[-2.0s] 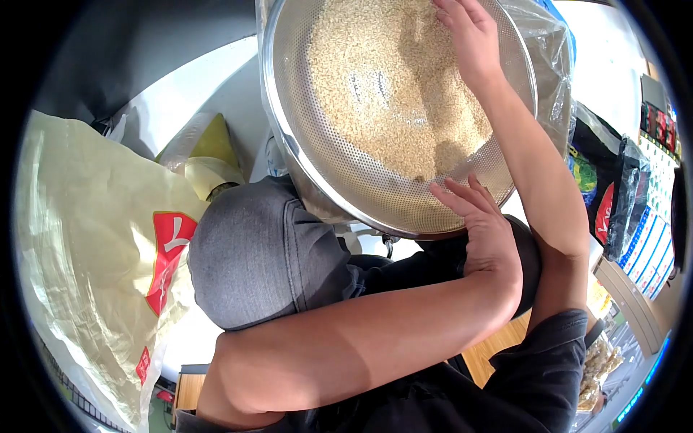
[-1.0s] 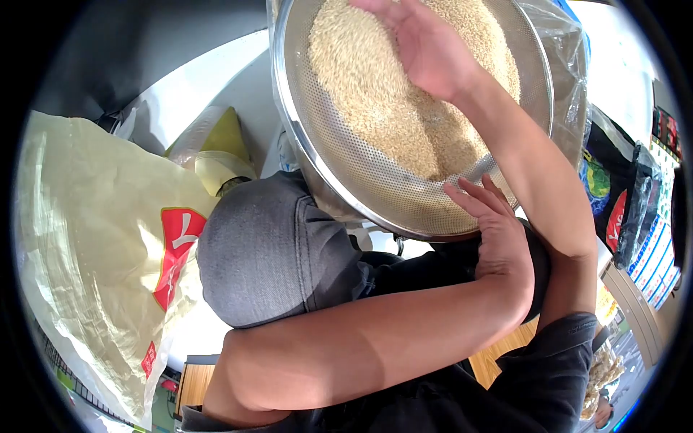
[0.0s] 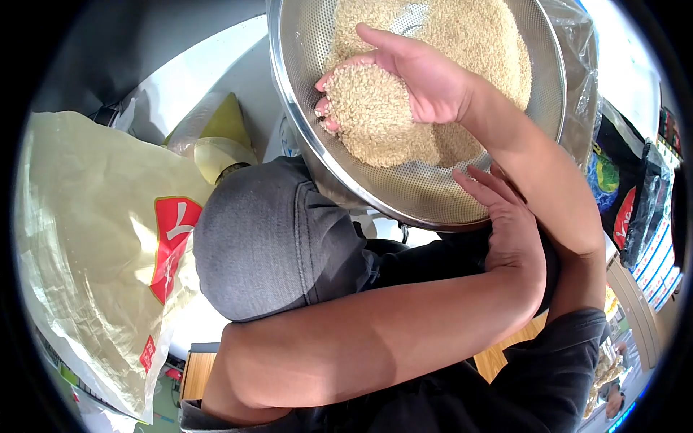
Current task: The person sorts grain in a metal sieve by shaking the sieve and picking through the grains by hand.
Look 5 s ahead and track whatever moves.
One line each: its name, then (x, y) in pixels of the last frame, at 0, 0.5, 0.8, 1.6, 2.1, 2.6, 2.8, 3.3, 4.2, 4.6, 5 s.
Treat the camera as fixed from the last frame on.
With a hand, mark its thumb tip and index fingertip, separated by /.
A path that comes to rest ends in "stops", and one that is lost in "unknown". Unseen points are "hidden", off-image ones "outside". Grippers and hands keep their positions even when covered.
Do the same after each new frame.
round perforated metal sieve with grain: (417, 82) (417, 82) (417, 81) (419, 79) (421, 79) (422, 79) (422, 79) (418, 81) (414, 78) (417, 73) (429, 73)
left hand: (443, 272)/(491, 197) (438, 282)/(490, 186) (445, 271)/(494, 191) (439, 273)/(494, 197) (453, 268)/(492, 197) (449, 265)/(486, 192) (452, 266)/(491, 197) (430, 275)/(496, 195) (447, 271)/(498, 193) (466, 243)/(498, 178) (469, 219)/(493, 175)
right hand: (357, 29)/(318, 85) (379, 15)/(331, 51) outside/(432, 18) outside (404, 121)/(353, 88) (449, 163)/(428, 146) (395, 140)/(370, 126) outside (482, 53)/(484, 34) (499, 63)/(473, 40) (500, 20)/(487, 4)

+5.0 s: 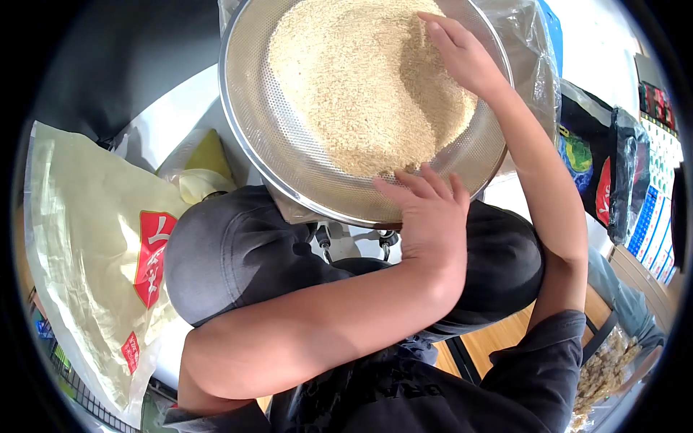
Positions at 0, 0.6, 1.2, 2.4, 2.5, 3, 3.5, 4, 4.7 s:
round perforated metal sieve with grain: (366, 89) (367, 90) (362, 98) (359, 102) stops
right hand: (430, 25)/(420, 14) (412, 36)/(398, 35) (377, 106)/(378, 101) (392, 96)/(356, 76) (381, 94)/(355, 70) (389, 95)/(380, 93) (388, 95)/(380, 93) (385, 94)/(378, 91) (381, 95)/(373, 92)

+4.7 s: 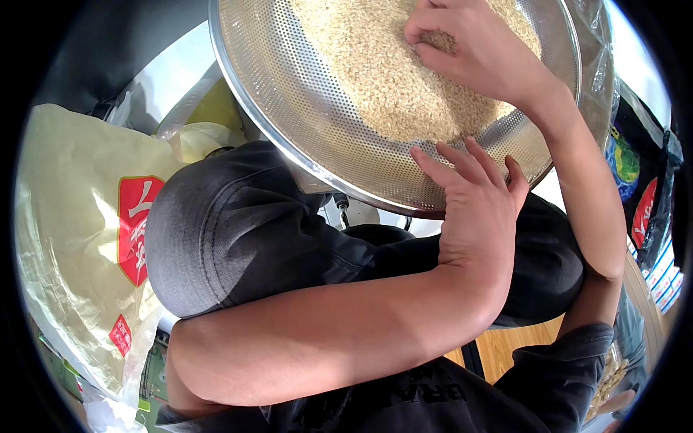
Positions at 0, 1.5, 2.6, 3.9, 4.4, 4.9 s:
round perforated metal sieve with grain: (395, 54) (397, 55) (400, 50) (454, 35) (465, 32) (455, 42)
right hand: (430, 43)/(421, 37) (435, 53)/(430, 43) (447, 38)/(441, 33) (587, 57)/(578, 62) (588, 62)/(581, 62) (614, 68)/(599, 65)

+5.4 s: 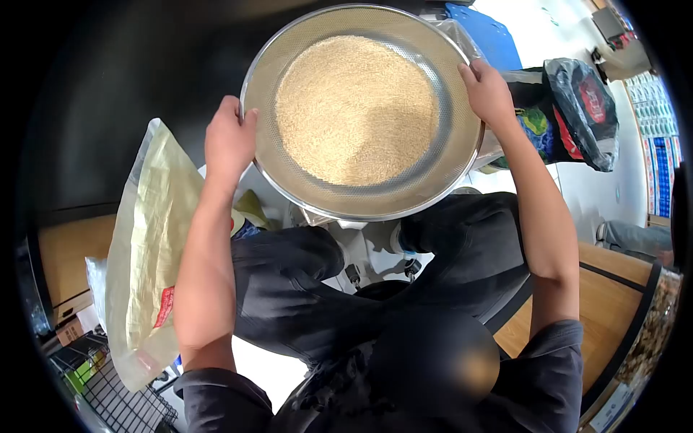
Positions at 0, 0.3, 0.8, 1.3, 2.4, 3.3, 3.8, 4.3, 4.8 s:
round perforated metal sieve with grain: (362, 111) (352, 119) (352, 122) (351, 121) (361, 115) (366, 107) (354, 115) (329, 117) (322, 118)
left hand: (253, 110)/(239, 117) (245, 112)/(234, 118) (245, 110)/(234, 116) (254, 113)/(241, 117) (264, 117)/(259, 122) (261, 115)/(257, 118) (268, 115)/(259, 121) stops
right hand: (459, 65)/(469, 76) (452, 68)/(463, 81) (455, 69)/(469, 84) (450, 74)/(466, 88) (445, 82)/(457, 89) (453, 79)/(439, 83) (457, 82)/(458, 76) (332, 126)/(323, 121) (304, 122)/(303, 120)

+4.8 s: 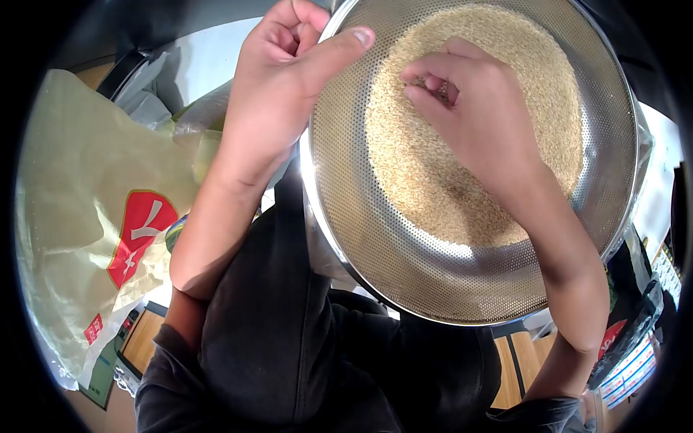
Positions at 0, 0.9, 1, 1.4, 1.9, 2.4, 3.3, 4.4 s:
round perforated metal sieve with grain: (469, 145) (482, 138) (489, 140) (496, 142) (498, 146) stops
left hand: (360, 31)/(332, 38) (371, 33)/(330, 40) (365, 35)/(327, 44) (365, 33)/(333, 44) (362, 32)/(332, 47) (363, 33)/(337, 43) (359, 30)/(329, 44) (347, 26)/(328, 41)
right hand: (415, 88)/(415, 81) (422, 83)/(424, 74) (445, 85)/(443, 67) (652, 223)/(651, 210) (492, 346)/(481, 348) (453, 338)/(444, 342) (449, 337)/(442, 340) (444, 331)/(437, 331)

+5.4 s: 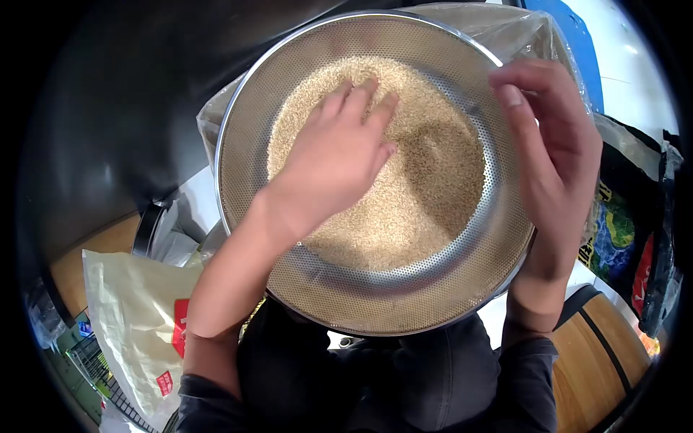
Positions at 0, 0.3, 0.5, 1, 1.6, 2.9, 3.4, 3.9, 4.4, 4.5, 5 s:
round perforated metal sieve with grain: (377, 171) (367, 171) (364, 174) (369, 175) (375, 182) (370, 175) (372, 173) (384, 169) (364, 172) (365, 175) (340, 178)
left hand: (387, 142)/(388, 92) (403, 253)/(417, 206) (400, 276)/(414, 235) (372, 223)/(388, 197) (332, 179)/(342, 150) (371, 123)/(387, 101) (393, 279)/(416, 256) (375, 248)/(396, 225) (295, 180)/(308, 155) (309, 221)/(321, 198) (323, 296)/(348, 266)
right hand: (516, 91)/(504, 78) (517, 104)/(502, 91) (524, 107)/(509, 92) (542, 114)/(525, 94) (552, 120)/(535, 97) (531, 118)/(516, 98) (535, 122)/(520, 102) (529, 120)/(512, 100) (528, 120)/(510, 97) (528, 123)/(508, 102) (510, 122)/(500, 100)

